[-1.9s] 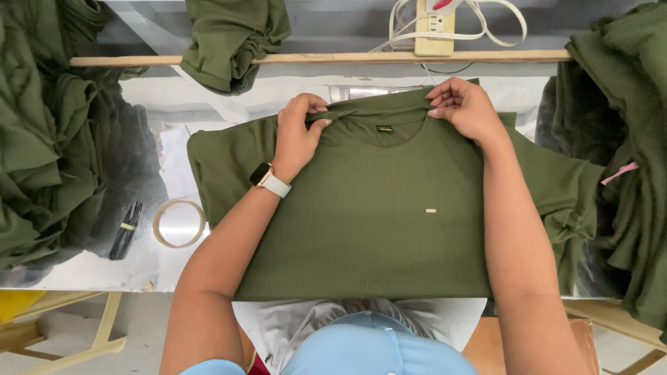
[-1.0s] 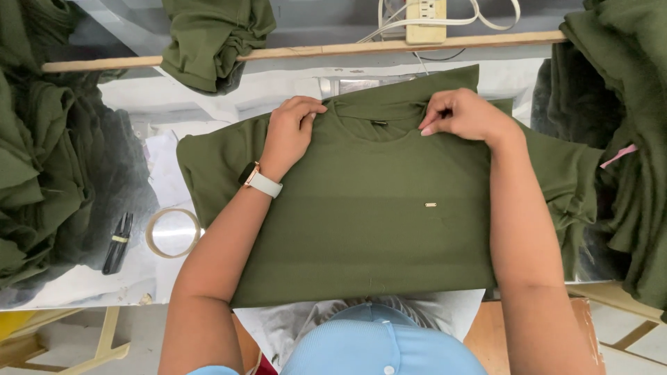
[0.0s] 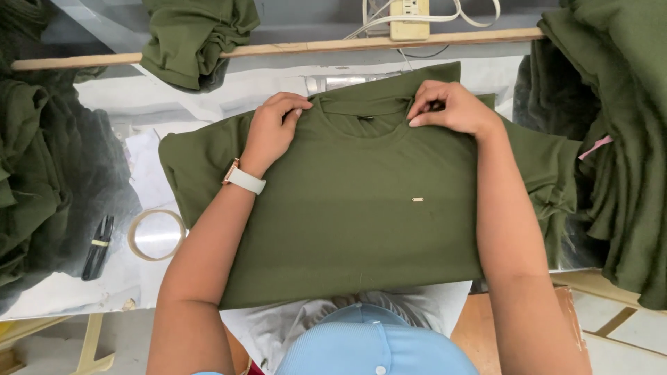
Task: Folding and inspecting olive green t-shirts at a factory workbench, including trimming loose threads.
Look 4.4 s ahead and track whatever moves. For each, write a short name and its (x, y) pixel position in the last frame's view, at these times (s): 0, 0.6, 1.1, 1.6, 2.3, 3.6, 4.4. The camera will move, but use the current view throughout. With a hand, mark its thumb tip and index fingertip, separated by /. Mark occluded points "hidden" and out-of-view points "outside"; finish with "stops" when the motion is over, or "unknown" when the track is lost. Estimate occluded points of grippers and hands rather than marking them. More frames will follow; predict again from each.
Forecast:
left hand: (297, 110)/(311, 108) (299, 112)/(312, 107) (291, 101)/(300, 92) (303, 109)/(303, 104) (394, 149)/(401, 136) (391, 147)/(392, 142) (229, 87)/(221, 84)
right hand: (413, 121)/(416, 120) (420, 99)/(418, 100) (408, 117)/(416, 97) (408, 118)/(416, 103) (428, 152)/(426, 134) (410, 160)/(410, 152) (406, 170)/(405, 158)

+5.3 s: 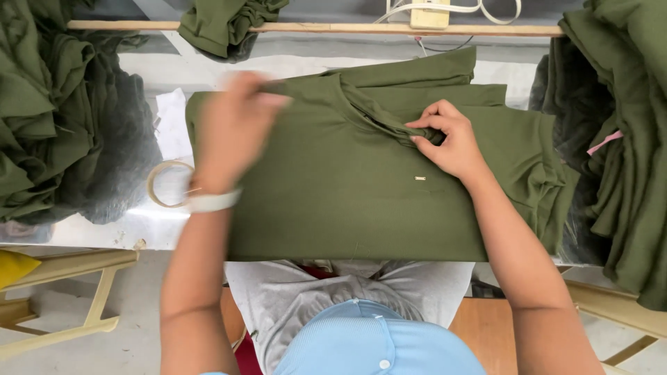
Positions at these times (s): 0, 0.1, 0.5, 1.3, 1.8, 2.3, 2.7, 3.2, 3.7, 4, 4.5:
olive green t-shirt: (370, 172) (371, 173) (375, 177) (374, 181) (374, 181) (375, 179) (375, 182) (380, 186) (373, 198) (375, 208) (375, 207)
black thread snips: (263, 87) (356, 108) (391, 130) (403, 132) (397, 130) (394, 120) (396, 141) (402, 148) (395, 197) (385, 192) (391, 209)
left hand: (274, 100)/(271, 86) (364, 119)/(361, 98) (404, 132)/(397, 134) (393, 126)/(402, 123) (395, 128)/(402, 126) (401, 130)/(393, 116) (389, 142)/(390, 137) (404, 151)/(405, 145) (393, 200)/(400, 196) (389, 198)/(386, 186) (392, 213)/(384, 203)
right hand: (413, 141)/(411, 126) (414, 138)/(413, 128) (413, 143)/(414, 135) (415, 147)/(418, 144) (413, 148)/(415, 148) (411, 148)/(413, 147) (409, 151)/(411, 147) (407, 159)/(408, 154) (404, 208)/(406, 206) stops

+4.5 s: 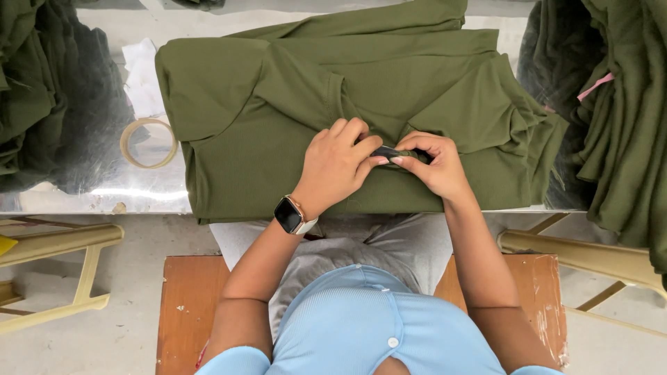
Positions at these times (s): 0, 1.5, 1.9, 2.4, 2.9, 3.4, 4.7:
black thread snips: (382, 152) (380, 154) (379, 153) (366, 131) (364, 138) (367, 139) (353, 89)
left hand: (384, 156)/(374, 147) (382, 160)/(366, 155) (382, 159)/(367, 152) (374, 137)/(365, 127) (382, 147)/(383, 140) (382, 147)/(380, 136) (370, 96)/(364, 73)
right hand: (394, 159)/(395, 156) (392, 161)/(394, 157) (393, 161)/(394, 157) (392, 167)/(395, 148) (401, 154)/(423, 136) (400, 154)/(416, 129) (399, 178)/(402, 141)

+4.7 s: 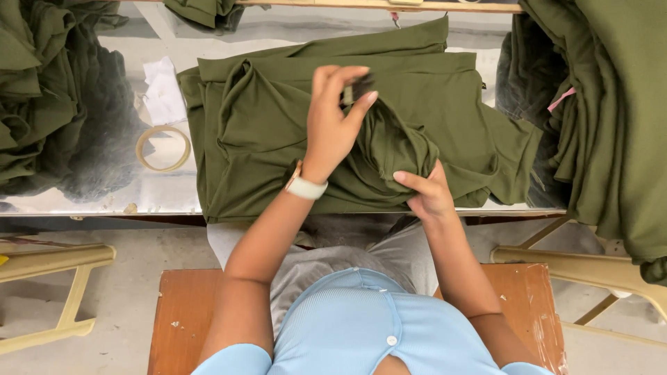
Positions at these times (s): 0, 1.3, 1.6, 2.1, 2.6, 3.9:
black thread snips: (357, 90) (371, 162) (374, 163) (351, 154) (310, 112) (355, 143)
left hand: (372, 95)/(367, 76) (380, 175)/(371, 156) (381, 174)/(372, 161) (369, 147)/(369, 148) (331, 106)/(327, 107) (369, 153)/(359, 135)
right hand: (397, 173)/(399, 142) (400, 172)/(407, 144) (400, 174)/(408, 147) (403, 175)/(411, 145) (472, 116)/(478, 128) (391, 174)/(376, 179)

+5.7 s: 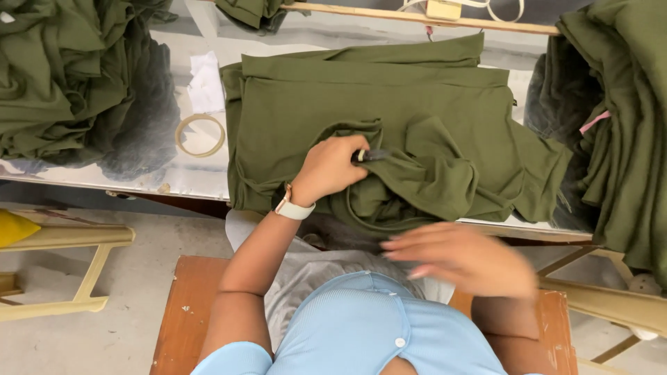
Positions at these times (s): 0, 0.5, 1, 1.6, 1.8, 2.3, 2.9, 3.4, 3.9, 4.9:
olive green t-shirt: (401, 175) (431, 158) (411, 121) (407, 116) (404, 112) (407, 114) (440, 122) (433, 124) stops
black thread snips: (369, 155) (278, 143) (218, 120) (189, 109) stops
left hand: (362, 169)/(365, 154) (290, 125)/(272, 120) unknown
right hand: (414, 260)/(389, 237) (586, 205)/(610, 169) (578, 48)/(612, 13) (341, 69)/(347, 61) (324, 99)/(337, 55) (315, 111)/(332, 52) (413, 173)/(393, 149) (410, 207)/(419, 189) (407, 171)/(408, 146) (410, 163)/(412, 155)

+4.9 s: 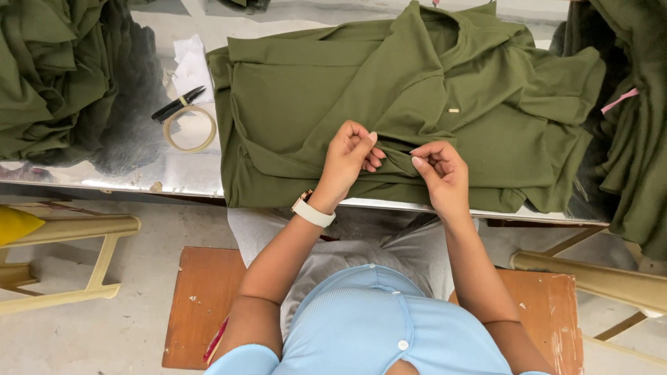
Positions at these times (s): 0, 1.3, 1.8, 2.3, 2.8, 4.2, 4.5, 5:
olive green t-shirt: (438, 115) (438, 118) (437, 118) (438, 118) (437, 119) (438, 121) (425, 121) (400, 107)
left hand: (374, 134)/(369, 138) (385, 172)/(384, 161) (386, 172)/(386, 161) (386, 173)/(387, 161) (397, 160)/(382, 118) (362, 180)/(365, 137) (276, 113)/(256, 71) (340, 181)/(342, 170)
right hand: (414, 157)/(417, 149) (407, 159)/(399, 163) (411, 171)/(408, 175) (421, 168)/(415, 170) (396, 190)/(393, 193) (432, 177)/(427, 165) (442, 179)/(448, 142) (521, 169)/(512, 168)

